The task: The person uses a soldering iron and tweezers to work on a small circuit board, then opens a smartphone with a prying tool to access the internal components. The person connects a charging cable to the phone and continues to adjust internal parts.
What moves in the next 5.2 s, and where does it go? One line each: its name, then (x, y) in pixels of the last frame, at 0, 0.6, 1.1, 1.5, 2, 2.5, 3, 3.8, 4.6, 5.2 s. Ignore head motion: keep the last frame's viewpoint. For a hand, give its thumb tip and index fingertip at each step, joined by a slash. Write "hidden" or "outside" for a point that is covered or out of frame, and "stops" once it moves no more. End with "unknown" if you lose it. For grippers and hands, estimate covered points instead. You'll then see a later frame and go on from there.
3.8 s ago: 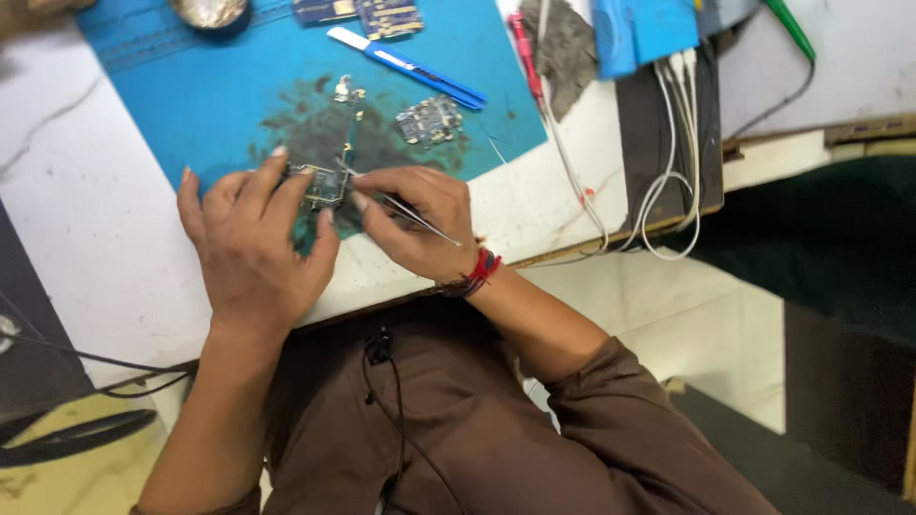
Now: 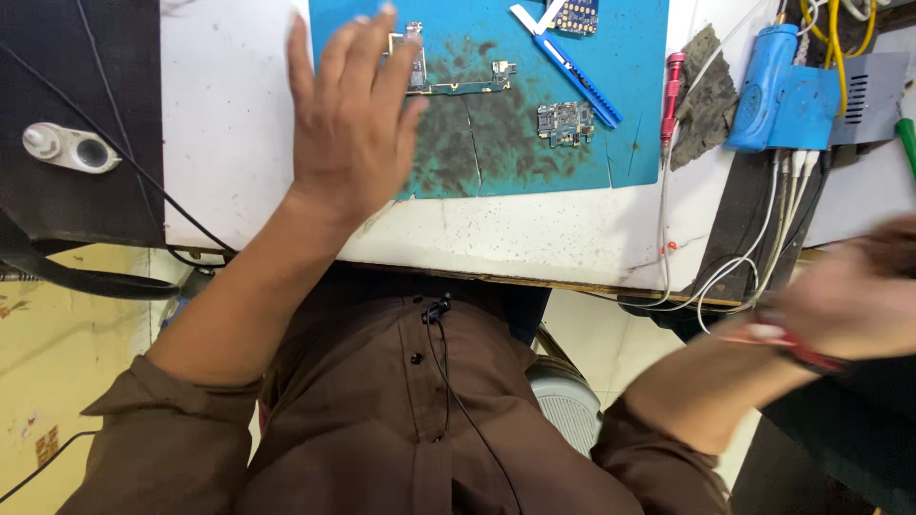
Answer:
L-shaped phone circuit board: (421, 74) (483, 78) stops
black smartphone: hidden (468, 114) (462, 104) (404, 126) (424, 153) (437, 153) (421, 186) (433, 83) stops
rubber band: hidden (467, 54) (460, 48) (401, 69) (409, 88) (474, 67) hidden hidden hidden hidden
left hand: (425, 108)/(415, 48) (425, 134)/(453, 109) (418, 126)/(439, 81) (265, 98)/(439, 78) (287, 102)/(471, 110) (412, 114)/(486, 127) (383, 121)/(478, 151) (382, 34)/(399, 37) (387, 40)/(401, 44) (387, 39)/(404, 43)

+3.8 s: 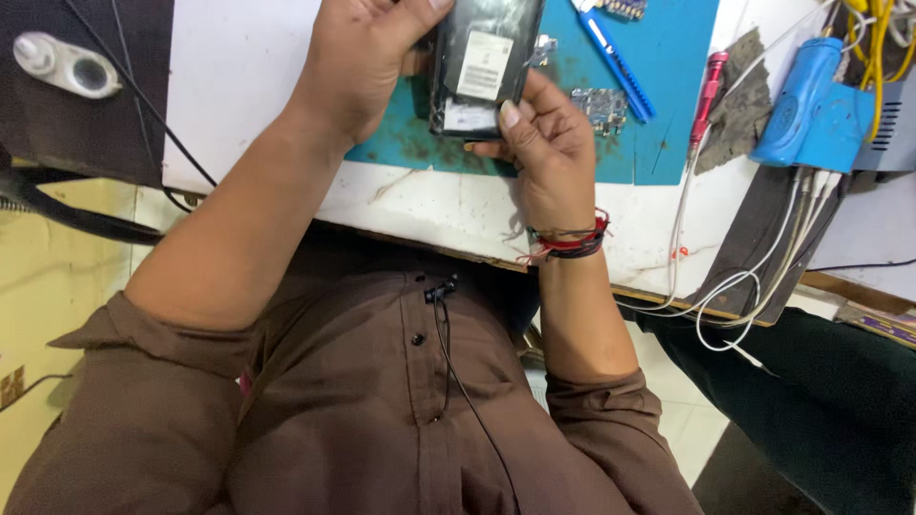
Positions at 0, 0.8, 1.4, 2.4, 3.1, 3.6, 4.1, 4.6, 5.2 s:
black smartphone: (487, 50) (488, 54) (488, 51) (451, 83) (449, 75) (447, 75) (439, 80) stops
worn beige charging cable: (794, 240) (794, 240) (794, 240) (794, 240) (794, 240) (799, 255) (813, 248) (785, 241) (784, 241)
left hand: outside outside/(461, 1) outside/(464, 0) (458, 41)/(510, 17) (465, 57)/(504, 27) (466, 63)/(500, 28) (463, 72)/(496, 29) stops
right hand: (507, 104)/(499, 62) (517, 103)/(503, 61) (525, 100)/(503, 66) (627, 302)/(626, 301) (751, 318)/(768, 335) (765, 280)/(775, 287) (802, 284)/(809, 281) (775, 253)/(783, 249) (820, 260)/(825, 261)

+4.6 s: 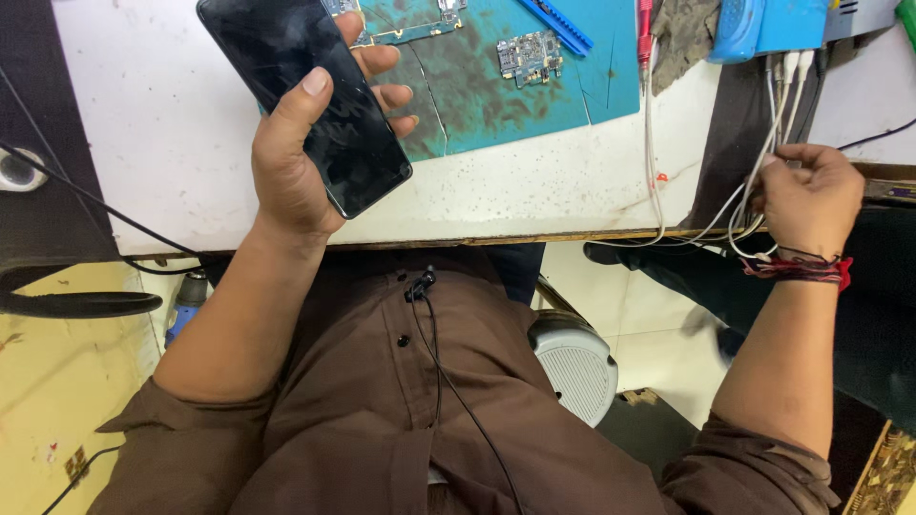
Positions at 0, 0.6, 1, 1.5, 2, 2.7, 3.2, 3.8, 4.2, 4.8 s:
black smartphone: (308, 94) (311, 92) (312, 91) (314, 93) (355, 107) (644, 244) (594, 286) (310, 131) (285, 95) (320, 83)
worn beige charging cable: (777, 146) (780, 146) (780, 146) (779, 157) (825, 143) (775, 120) (641, 65) (510, 12) (448, 117) (644, 34)
left hand: (319, 79)/(356, 17) (322, 81)/(356, 15) (324, 79)/(358, 17) (329, 80)/(362, 17) (378, 109)/(410, 43) (628, 315)/(689, 248) (531, 347)/(608, 324) (268, 190)/(396, 78) (222, 103)/(315, 10) (242, 49)/(356, 22)
right hand: (773, 161)/(781, 154) (826, 156)/(833, 155) (842, 153)/(868, 139) (790, 174)/(786, 159) (838, 153)/(826, 165) outside/(832, 51) unknown

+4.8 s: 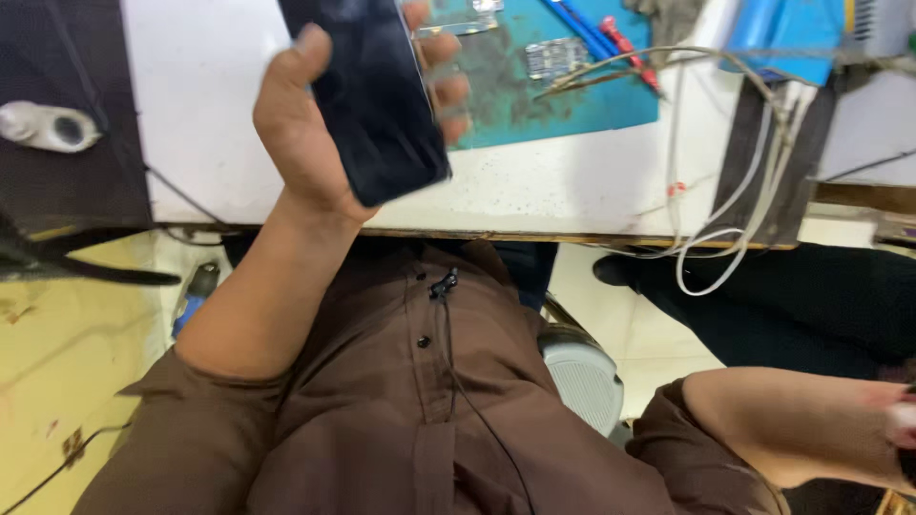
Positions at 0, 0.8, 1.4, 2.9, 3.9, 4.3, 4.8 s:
black smartphone: (369, 79) (278, 67) (333, 81) (409, 73) (411, 73) (410, 72) (413, 79)
worn beige charging cable: (673, 51) (492, 67) (493, 88) (501, 76) (584, 240) (613, 201) (611, 201)
left hand: (303, 42)/(406, 24) (136, 39)/(267, 27) (197, 64)/(341, 42) (412, 87)/(415, 46) (407, 79)/(409, 43) (411, 86)/(422, 61) (410, 88)/(420, 71)
right hand: (773, 268)/(760, 248) (608, 236)/(594, 225) (429, 181)/(415, 189) (476, 133)/(468, 113) (608, 127)/(610, 103) (431, 156)/(429, 151) (431, 160)/(429, 155)

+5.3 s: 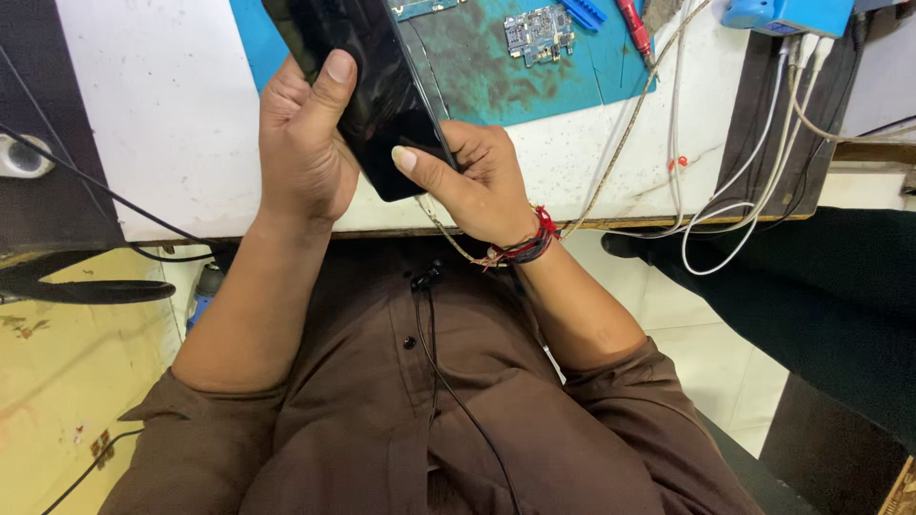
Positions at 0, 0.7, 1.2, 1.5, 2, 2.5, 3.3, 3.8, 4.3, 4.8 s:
left hand: (340, 62)/(358, 41) (369, 86)/(371, 44) (355, 76)/(365, 42) (344, 55)/(352, 25) (347, 69)/(355, 43) (347, 71)/(354, 43) (348, 68)/(357, 40) (348, 68)/(355, 36) (349, 72)/(360, 44) (352, 63)/(360, 35)
right hand: (403, 159)/(404, 168) (398, 158)/(395, 150) (401, 155)/(400, 153) (395, 161)/(399, 150) (391, 156)/(396, 140) (397, 163)/(401, 147) (400, 165)/(405, 145) (399, 165)/(405, 153) (400, 166)/(405, 150) (402, 163)/(408, 144)

